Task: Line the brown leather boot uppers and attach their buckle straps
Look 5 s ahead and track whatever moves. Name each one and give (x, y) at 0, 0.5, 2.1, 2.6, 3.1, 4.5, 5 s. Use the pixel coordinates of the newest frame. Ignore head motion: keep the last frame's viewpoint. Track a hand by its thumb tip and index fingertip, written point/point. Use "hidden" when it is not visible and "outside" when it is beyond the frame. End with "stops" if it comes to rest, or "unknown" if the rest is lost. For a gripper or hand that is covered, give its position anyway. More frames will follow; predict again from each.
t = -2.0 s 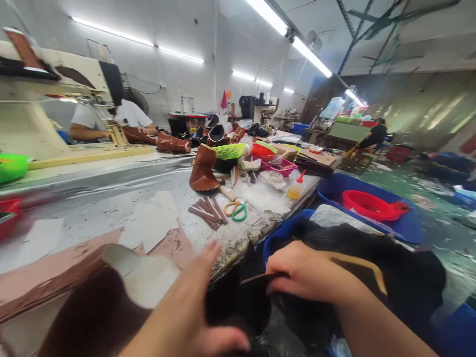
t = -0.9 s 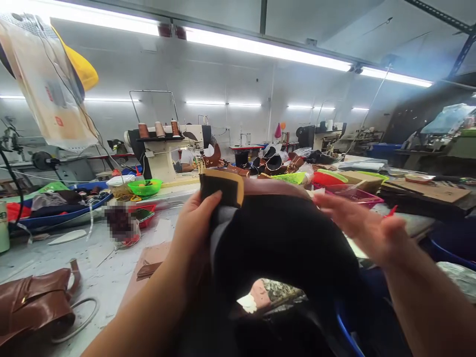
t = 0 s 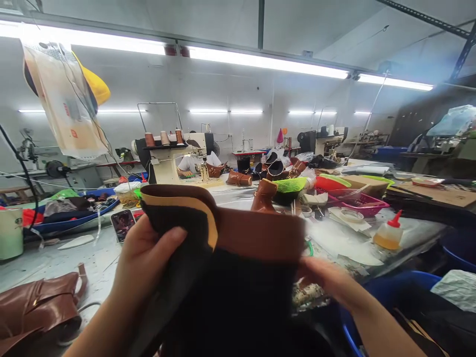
black boot lining with tan edge: (227, 278) (233, 281) (238, 281) (246, 296) (185, 307) (169, 323) (164, 330)
brown leather boot upper with buckle: (158, 276) (158, 276) hidden hidden (202, 307) (161, 315) (159, 309)
left hand: (191, 219)/(187, 211) (216, 242)/(212, 235) unknown
right hand: (307, 264)/(294, 272) (238, 243)/(233, 222) (216, 266)/(212, 267) (226, 280)/(220, 276) (210, 278)/(206, 273) (178, 334)/(188, 337) (176, 335)/(186, 341)

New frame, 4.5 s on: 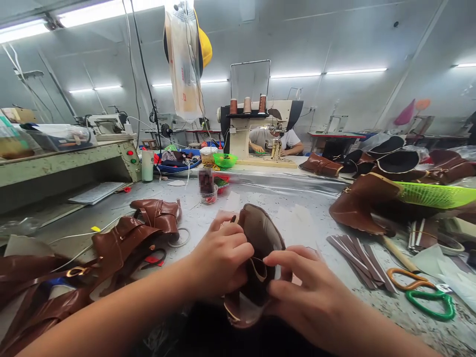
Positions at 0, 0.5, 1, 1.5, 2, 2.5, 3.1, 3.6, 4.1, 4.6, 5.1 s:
black boot lining with tan edge: (255, 276) (249, 278) (254, 270) (254, 254) (257, 256) (259, 261) (260, 272) (272, 264) (276, 271) (286, 265) (304, 257)
brown leather boot upper with buckle: (254, 268) (253, 260) (250, 260) (253, 268) (255, 268) (261, 273) (264, 289) (273, 306) (276, 309) (276, 308) (298, 307)
left hand: (242, 261)/(246, 262) (242, 262)/(237, 252) (248, 279)/(251, 265) (251, 269)/(254, 264) (256, 268)/(254, 268) (245, 279)/(250, 278) (248, 291)/(248, 295) (241, 297)/(250, 303) (247, 299)/(247, 305) (262, 295)/(257, 289) (292, 279)/(287, 269)
right hand: (270, 295)/(277, 301) (267, 293)/(276, 305) (273, 276)/(279, 285) (272, 261)/(283, 273) (275, 265)/(287, 277) (274, 263)/(288, 277) (277, 277)/(287, 297) (278, 280)/(293, 295) (297, 287)/(317, 294) (297, 283)/(300, 291) (316, 270)/(331, 285)

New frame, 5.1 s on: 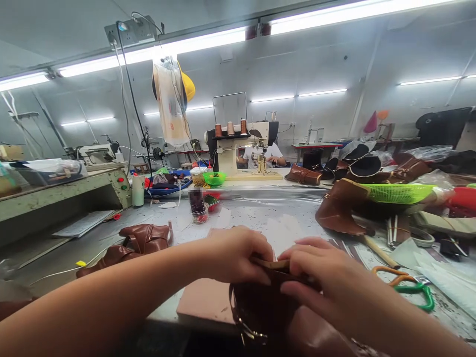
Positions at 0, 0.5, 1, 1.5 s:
black boot lining with tan edge: (275, 265) (275, 264) (274, 261) (279, 253)
brown leather boot upper with buckle: (271, 312) (271, 303) (269, 299) (276, 292)
left hand: (266, 286)/(261, 277) (256, 295)/(269, 288) (266, 293)/(266, 281) (272, 275)/(264, 274)
right hand: (287, 276)/(298, 287) (287, 275)/(302, 286) (292, 264)/(302, 277) (286, 259)/(308, 269)

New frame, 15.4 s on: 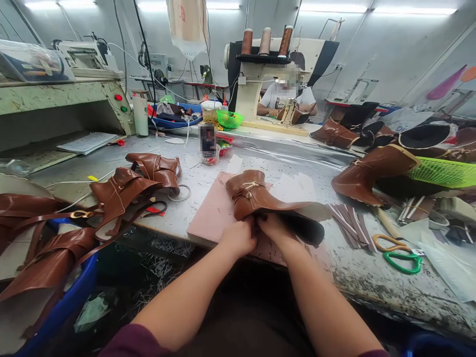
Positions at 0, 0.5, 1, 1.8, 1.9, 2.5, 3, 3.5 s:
black boot lining with tan edge: (301, 228) (303, 228) (299, 227) (269, 209) (270, 208) (264, 241) (260, 227) (264, 234)
left hand: (253, 236)/(252, 223) (267, 247)/(260, 220) (262, 245)/(257, 227) (270, 173)/(270, 174) (274, 176)/(273, 177) (245, 271)/(251, 246) (261, 236)/(254, 219) (247, 239)/(246, 236)
right hand: (253, 214)/(254, 213) (263, 220)/(265, 223) unknown

